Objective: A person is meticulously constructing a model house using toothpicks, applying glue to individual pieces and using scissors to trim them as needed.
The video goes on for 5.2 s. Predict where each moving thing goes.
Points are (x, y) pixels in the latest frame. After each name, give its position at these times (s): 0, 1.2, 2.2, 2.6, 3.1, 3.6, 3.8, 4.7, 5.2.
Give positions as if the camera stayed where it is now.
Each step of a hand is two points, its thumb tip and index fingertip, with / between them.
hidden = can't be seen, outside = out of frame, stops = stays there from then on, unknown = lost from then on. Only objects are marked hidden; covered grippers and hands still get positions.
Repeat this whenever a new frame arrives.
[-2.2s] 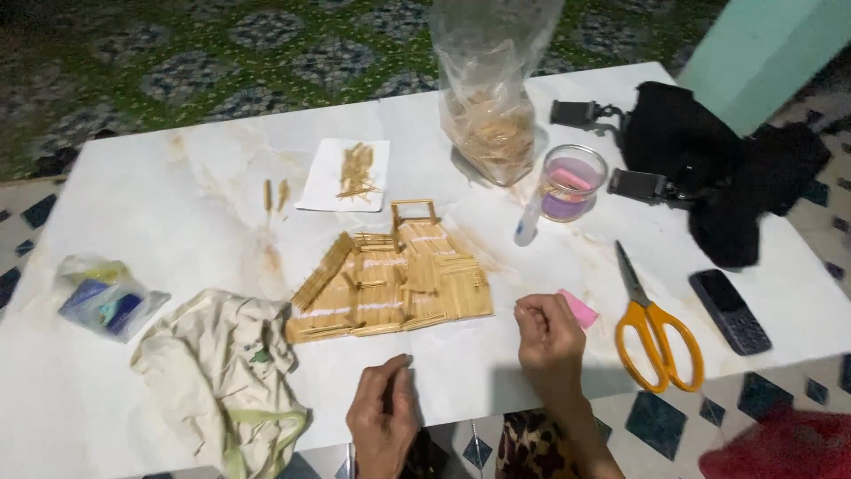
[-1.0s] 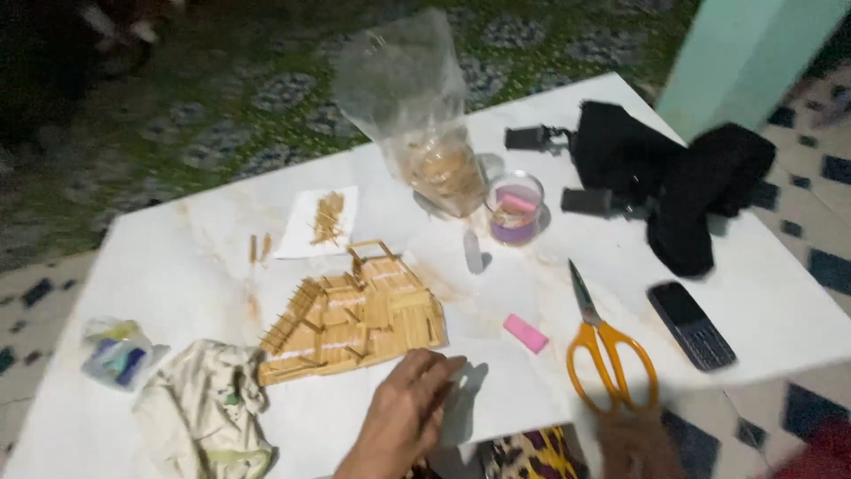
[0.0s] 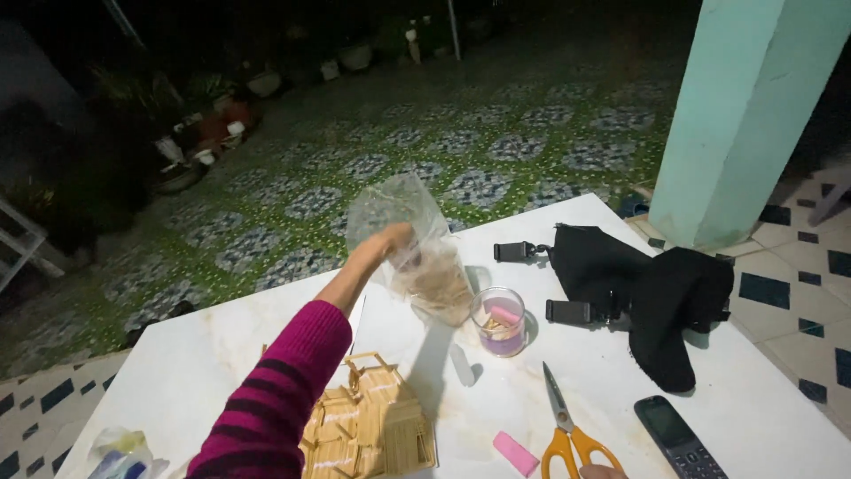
orange-handled scissors: (569, 434) (569, 434) (592, 444) outside outside outside outside outside outside
large bunch of toothpicks: hidden hidden (380, 239) (499, 399) (511, 414) (514, 428) stops
single toothpick: hidden hidden hidden hidden hidden (505, 446) (504, 464) outside outside
left hand: (411, 250)/(412, 243) (434, 249)/(437, 263) (384, 235)/(389, 237) (500, 439)/(509, 414) (533, 474)/(532, 470) (522, 457)/(528, 449) outside/(525, 462) outside outside
right hand: (587, 466)/(596, 455) outside/(593, 477) outside/(614, 467) outside unknown

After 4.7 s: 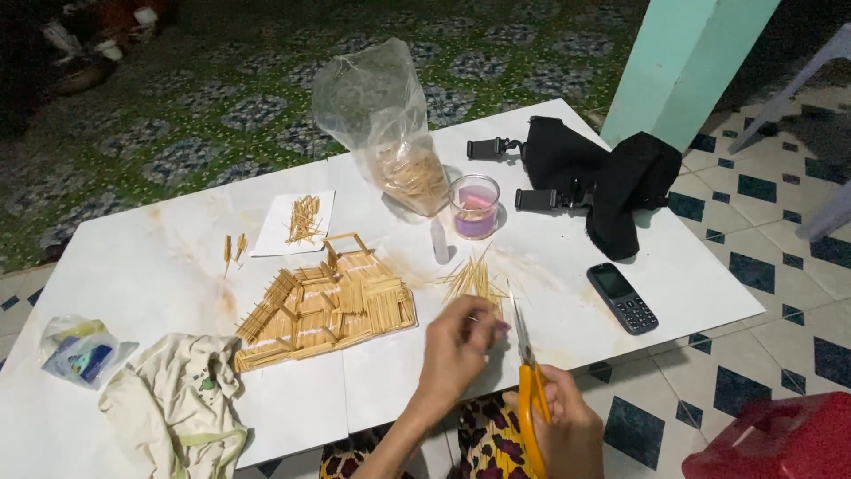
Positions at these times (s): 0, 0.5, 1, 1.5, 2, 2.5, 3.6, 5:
orange-handled scissors: (528, 369) (506, 383) (514, 388) (553, 390) (574, 403) (571, 394) (552, 335) (548, 379)
single toothpick: (497, 319) (480, 319) (487, 335) (451, 344) (417, 352) stops
small bundle of toothpicks: hidden hidden hidden hidden hidden (473, 280) (506, 347) (511, 331)
left hand: (487, 322)/(493, 310) (464, 318)/(467, 313) (470, 333)/(468, 328) (419, 356)/(413, 355) (483, 292)/(478, 292) (478, 290)/(485, 290) (499, 356)/(510, 357) (495, 339)/(512, 337)
right hand: (536, 394)/(536, 373) (486, 428)/(517, 376) (487, 419)/(515, 388) (526, 425)/(554, 394) (557, 449)/(576, 407) (548, 436)/(571, 393) (528, 369)/(548, 308) (529, 407)/(546, 384)

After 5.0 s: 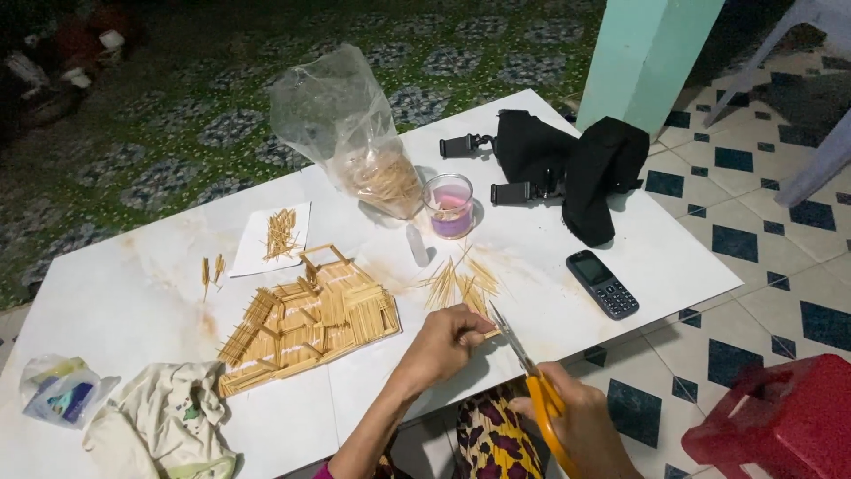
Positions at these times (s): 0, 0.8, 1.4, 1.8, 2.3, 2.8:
orange-handled scissors: (533, 378) (533, 376) (532, 371) (543, 371) (507, 394) (498, 389)
small bundle of toothpicks: (489, 334) (499, 329) (503, 329) (508, 335) (469, 320) (467, 322)
left hand: (474, 343)/(492, 340) (478, 353)/(492, 341) (485, 356)/(494, 339) (494, 347)/(505, 341) (461, 311)/(467, 308) (464, 324)/(470, 324)
right hand: (515, 409)/(530, 383) (511, 404)/(528, 385) (507, 402)/(524, 381) (516, 391)/(527, 390) (493, 431)/(510, 386) (472, 422)/(501, 380)

